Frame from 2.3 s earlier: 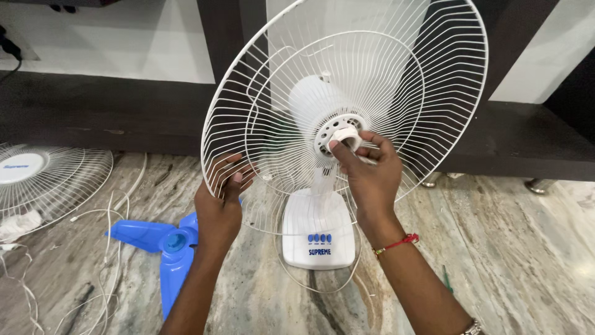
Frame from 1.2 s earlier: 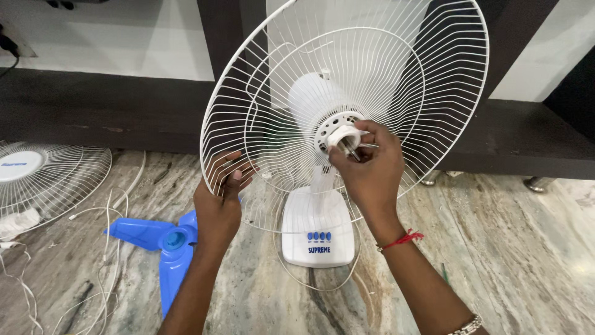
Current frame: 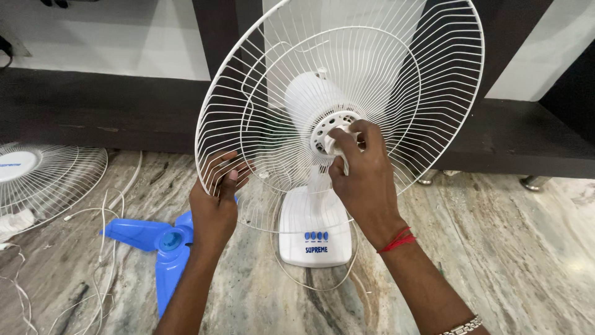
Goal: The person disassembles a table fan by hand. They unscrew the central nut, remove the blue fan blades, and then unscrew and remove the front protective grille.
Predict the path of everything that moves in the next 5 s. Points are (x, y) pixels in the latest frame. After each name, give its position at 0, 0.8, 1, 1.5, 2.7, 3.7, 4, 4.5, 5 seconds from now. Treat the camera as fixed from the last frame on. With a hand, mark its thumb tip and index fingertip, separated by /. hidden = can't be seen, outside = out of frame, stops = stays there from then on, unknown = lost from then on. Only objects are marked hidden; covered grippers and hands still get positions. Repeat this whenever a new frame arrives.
left hand: (235, 170)/(234, 155) (236, 171)/(236, 155) (235, 169)/(235, 154) (197, 161)/(198, 139) (204, 164)/(195, 138) (207, 162)/(199, 138) stops
right hand: (338, 161)/(333, 132) (341, 159)/(331, 135) (330, 163)/(332, 132) (332, 149)/(351, 124) (321, 154)/(321, 133) (330, 150)/(356, 115) (330, 140)/(355, 120) (331, 151)/(362, 112) (334, 153)/(349, 121)

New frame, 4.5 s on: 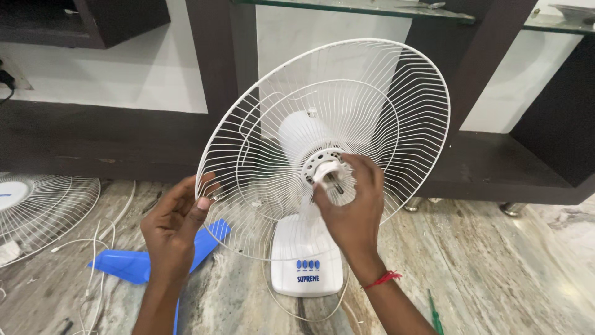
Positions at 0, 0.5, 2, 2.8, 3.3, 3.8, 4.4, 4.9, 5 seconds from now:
white plastic lock nut: (328, 174) (330, 176) (333, 185) (382, 235) (391, 289) (361, 304) (336, 328) (323, 322) (321, 319)
left hand: (206, 199)/(201, 177) (208, 199)/(202, 176) (207, 199)/(202, 178) (221, 212)/(210, 192) (245, 247)/(233, 232) (310, 308)/(303, 298) (332, 321)/(332, 313) (320, 317)/(319, 307) (319, 312)/(317, 304)
right hand: (318, 189)/(344, 155) (321, 190)/(333, 162) (319, 195)/(337, 166) (370, 248)/(399, 219) (383, 310)/(406, 271) (361, 327)/(371, 281) outside/(343, 299) (420, 307)/(427, 293) (427, 311)/(436, 297)

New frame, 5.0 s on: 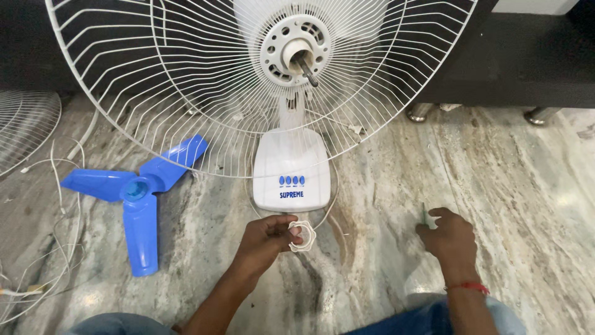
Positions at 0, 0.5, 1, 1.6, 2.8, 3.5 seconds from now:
white plastic lock nut: (301, 236) (293, 225) (283, 219) (284, 222) (425, 235) hidden
green screwdriver: (426, 223) (399, 226) (295, 260) (269, 296) stops
left hand: (298, 230)/(298, 221) (288, 219)/(288, 211) (278, 213)/(279, 205) (280, 215)/(281, 208) (296, 267)/(296, 264) (292, 282)/(289, 271)
right hand: (419, 228)/(432, 215) (401, 231)/(407, 225) (301, 275)/(303, 270) (277, 264)/(287, 253) (420, 240)/(432, 237) (390, 222)/(418, 194)

